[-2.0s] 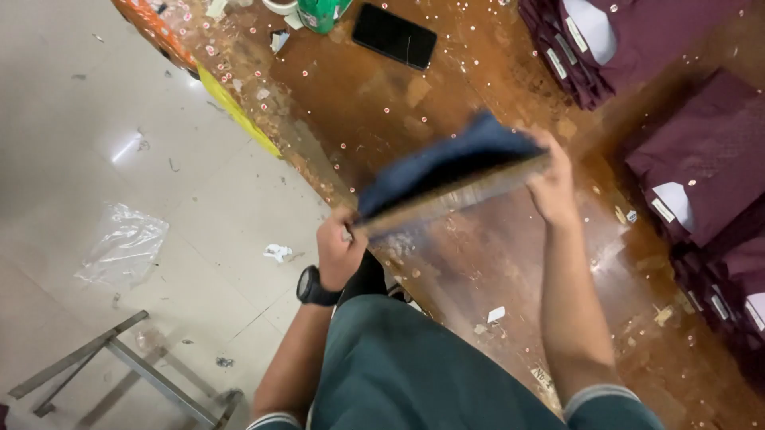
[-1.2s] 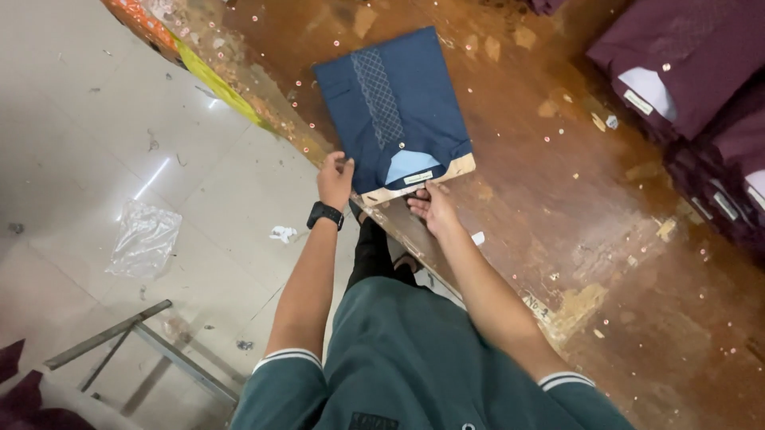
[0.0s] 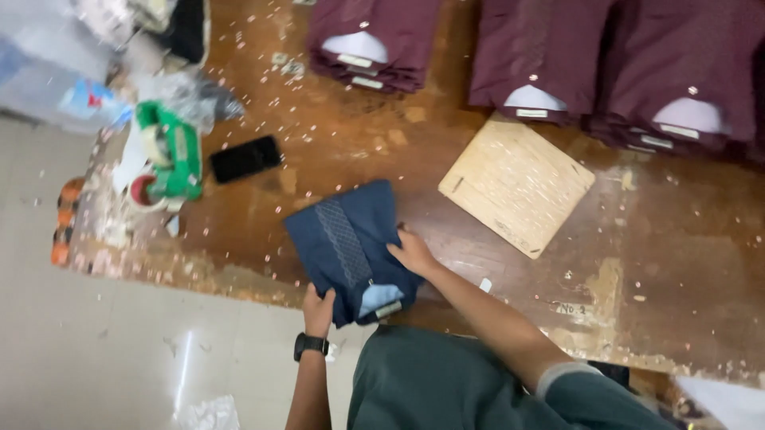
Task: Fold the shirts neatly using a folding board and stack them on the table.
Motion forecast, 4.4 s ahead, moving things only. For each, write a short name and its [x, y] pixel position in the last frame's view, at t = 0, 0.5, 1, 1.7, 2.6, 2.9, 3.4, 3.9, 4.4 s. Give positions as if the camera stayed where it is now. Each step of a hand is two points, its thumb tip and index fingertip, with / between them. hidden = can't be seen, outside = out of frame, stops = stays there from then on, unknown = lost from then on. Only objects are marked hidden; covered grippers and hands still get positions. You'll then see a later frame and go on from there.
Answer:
navy blue shirt: [353, 251] [517, 156] [537, 76] stops
maroon shirt: hidden hidden outside outside outside outside outside outside [397, 405]
left hand: [330, 290]/[323, 280] [473, 157]/[473, 133] [489, 83]/[482, 62] [422, 304]/[425, 286] outside outside outside outside outside
right hand: [387, 244]/[387, 235] [550, 154]/[549, 151] [590, 78]/[613, 69] [442, 298]/[446, 269] outside outside outside outside outside

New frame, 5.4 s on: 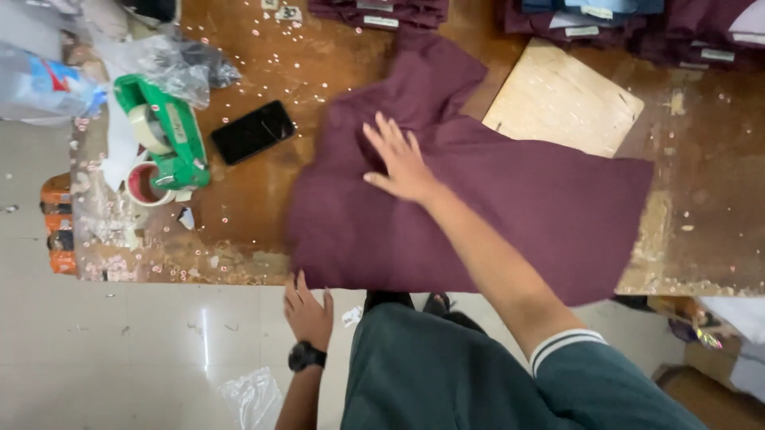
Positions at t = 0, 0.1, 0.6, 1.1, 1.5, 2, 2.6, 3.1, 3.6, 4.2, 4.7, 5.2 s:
maroon shirt: [460, 209] [441, 198] [469, 201] [461, 215] [444, 237] [466, 295] [547, 405] outside [675, 291] [449, 192] [485, 170] [494, 172]
left hand: [327, 291]/[301, 272] [321, 261]/[306, 243] [421, 161]/[421, 138] [318, 254]/[296, 258] [352, 228]/[339, 226] [375, 278]/[359, 260] [471, 337]/[468, 328] [581, 425]/outside [418, 343]/[416, 321] [348, 198]/[335, 182] [368, 133]/[363, 127] [516, 145]/[510, 124]
right hand: [369, 177]/[366, 127] [391, 191]/[386, 155] [551, 212]/[586, 204] [553, 223]/[577, 201] [386, 198]/[369, 178] [499, 291]/[504, 291] outside outside [571, 110]/[566, 104] [525, 199]/[540, 177] [590, 163]/[611, 145] [628, 169]/[650, 163]

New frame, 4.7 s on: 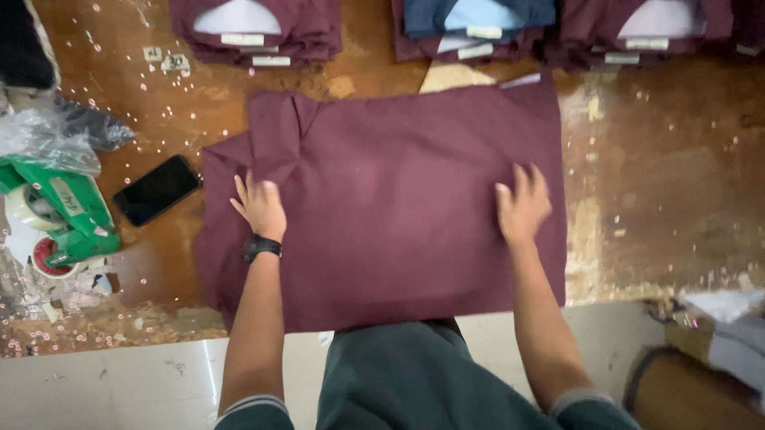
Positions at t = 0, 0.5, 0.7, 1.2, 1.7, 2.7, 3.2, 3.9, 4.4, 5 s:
wooden folding board: [454, 79] [454, 79] [459, 84] [598, 160] [632, 175] [262, 248] [252, 240] stops
maroon shirt: [388, 209] [401, 207] [394, 210] [394, 217] [394, 217] [394, 217] [394, 217] [389, 269] [398, 211] [402, 215]
left hand: [267, 183]/[264, 176] [420, 177]/[412, 157] [428, 184]/[420, 161] [441, 194]/[427, 166] [318, 289]/[317, 276] [185, 316]/[174, 301] [180, 355]/[168, 350] [230, 409]/[217, 390] [246, 248]/[229, 233] [302, 245]/[297, 233]
right hand: [501, 185]/[517, 167] [555, 178]/[577, 169] [537, 176]/[532, 177] [610, 179]/[615, 176] [710, 244]/[707, 252] [320, 268]/[330, 252] [511, 330]/[522, 329] [495, 375]/[502, 356] [496, 278]/[516, 272] [508, 241]/[523, 228]

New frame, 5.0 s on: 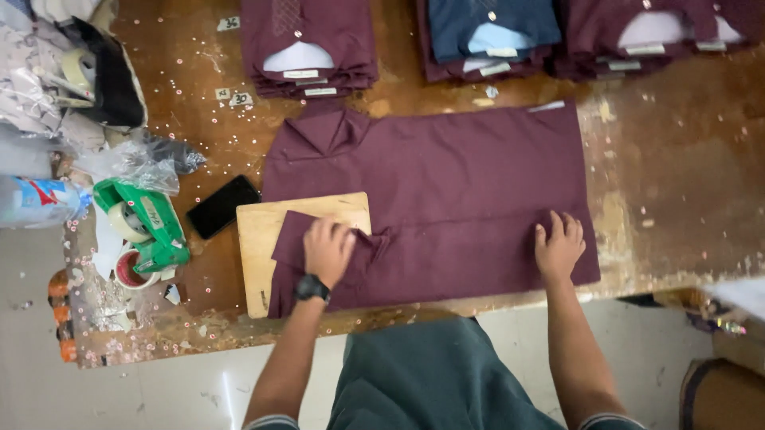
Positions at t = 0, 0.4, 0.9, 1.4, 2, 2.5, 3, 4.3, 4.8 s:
maroon shirt: [436, 209] [436, 200] [428, 227] [427, 241] [427, 246] [428, 243] [421, 243] [402, 254] [397, 265]
left hand: [351, 233]/[346, 224] [302, 141]/[297, 116] [292, 239]/[275, 216] [304, 272]/[300, 259] [295, 284]/[290, 271] [312, 273]/[297, 252] [420, 269]/[411, 253] [499, 278]/[483, 271] [482, 298]/[456, 297]
right hand: [539, 224]/[552, 210] [535, 125]/[535, 103] [568, 206]/[567, 194] [372, 253]/[363, 236] [379, 248]/[379, 234] [388, 264]/[385, 235] [580, 214]/[591, 206] [508, 208]/[498, 191] [514, 250]/[494, 251]

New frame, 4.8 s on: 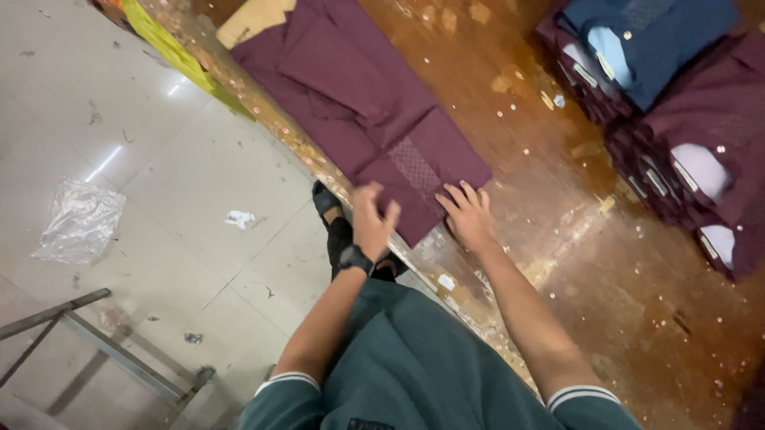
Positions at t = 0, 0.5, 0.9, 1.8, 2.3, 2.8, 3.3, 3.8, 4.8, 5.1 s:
wooden folding board: [255, 20] [255, 20] [255, 20] [356, 173] [365, 172] [356, 180] [352, 170] [376, 188] [527, 155] [527, 155]
maroon shirt: [365, 119] [312, 42] [284, 24] [333, 90] [343, 94] [339, 99] [333, 75] [348, 76] [334, 92] [379, 146]
left hand: [396, 205]/[379, 185] [298, 72]/[309, 97] [230, 41]/[231, 54] [284, 166]/[287, 150] [298, 145]/[290, 141] [297, 151]/[287, 146] [271, 101]/[264, 92] [326, 62]/[334, 38] [302, 123]/[288, 122] [336, 149]/[336, 136]
right hand: [451, 214]/[438, 197] [324, 42]/[333, 38] outside [420, 119]/[404, 105] [401, 114]/[405, 114] [400, 114]/[407, 117] [416, 136]/[428, 131] [384, 212]/[380, 214] [380, 111]/[392, 113] [416, 174]/[417, 163]

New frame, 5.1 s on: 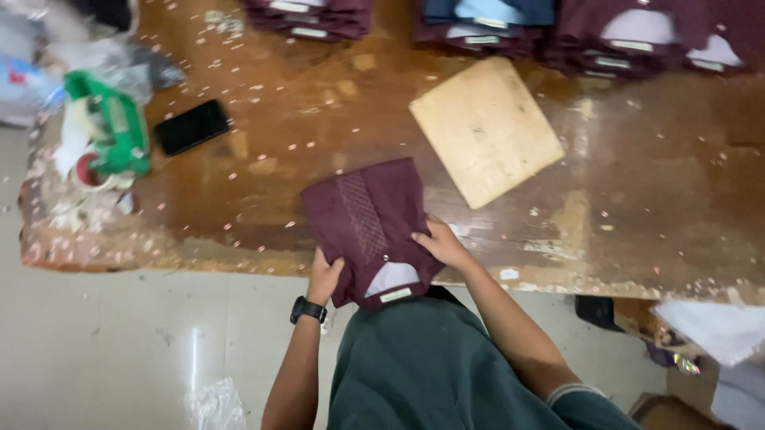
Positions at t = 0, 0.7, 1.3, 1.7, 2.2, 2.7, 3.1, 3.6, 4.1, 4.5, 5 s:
maroon shirt: [371, 233] [710, 13] outside stops
maroon shirt: hidden hidden hidden hidden outside outside outside outside [276, 352] [438, 298] [490, 231]
left hand: [343, 259]/[335, 247] [644, 24]/outside [567, 34]/[560, 10] [430, 245]/[427, 226] [330, 351]/[318, 339] outside outside outside outside [340, 412]/[345, 409] [338, 278]/[342, 273]
right hand: [413, 234]/[408, 223] outside [684, 76]/[706, 70] [462, 244]/[462, 232] [353, 258]/[352, 247] outside outside outside [398, 368]/[387, 352] [532, 342]/[533, 330] [562, 102]/[559, 88]

